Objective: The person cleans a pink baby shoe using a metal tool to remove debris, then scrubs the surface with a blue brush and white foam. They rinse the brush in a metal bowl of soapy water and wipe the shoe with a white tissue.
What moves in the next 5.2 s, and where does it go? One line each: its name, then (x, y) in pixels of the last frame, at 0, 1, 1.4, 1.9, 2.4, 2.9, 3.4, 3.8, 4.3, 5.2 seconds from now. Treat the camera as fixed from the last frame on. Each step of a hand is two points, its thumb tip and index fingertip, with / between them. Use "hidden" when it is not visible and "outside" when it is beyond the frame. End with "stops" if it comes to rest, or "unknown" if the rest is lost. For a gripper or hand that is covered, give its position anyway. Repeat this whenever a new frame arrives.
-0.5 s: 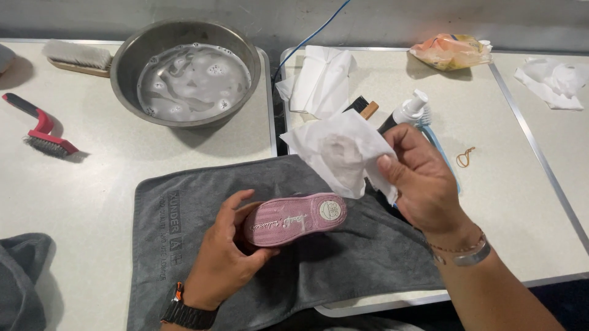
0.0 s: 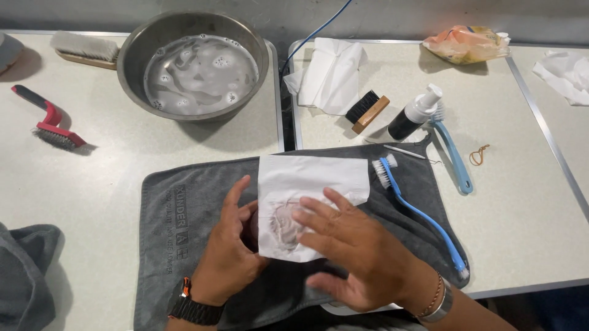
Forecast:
pink baby shoe: (293, 223) (300, 221) (299, 222) (301, 224) (305, 217) (304, 218) (307, 218) (302, 220) (300, 223) (304, 220)
damp white tissue: (304, 202) (306, 221) (301, 216) (294, 224) (286, 223) (379, 177) (298, 225) (337, 207) (323, 195) (373, 211)
left hand: (286, 250)/(247, 177) (285, 251)/(271, 191) (285, 250)/(271, 190) (279, 246)/(278, 197) (289, 252)/(276, 197) (289, 254)/(273, 192) (289, 253)/(274, 201) stops
right hand: (307, 284)/(299, 243) (341, 193)/(335, 193) (344, 227)/(334, 229) (308, 261)/(293, 215) (316, 234)/(290, 219) (389, 173)/(389, 154) (315, 255)/(293, 239) (350, 232)/(331, 220) (352, 215)/(320, 201) (391, 213)/(372, 186)

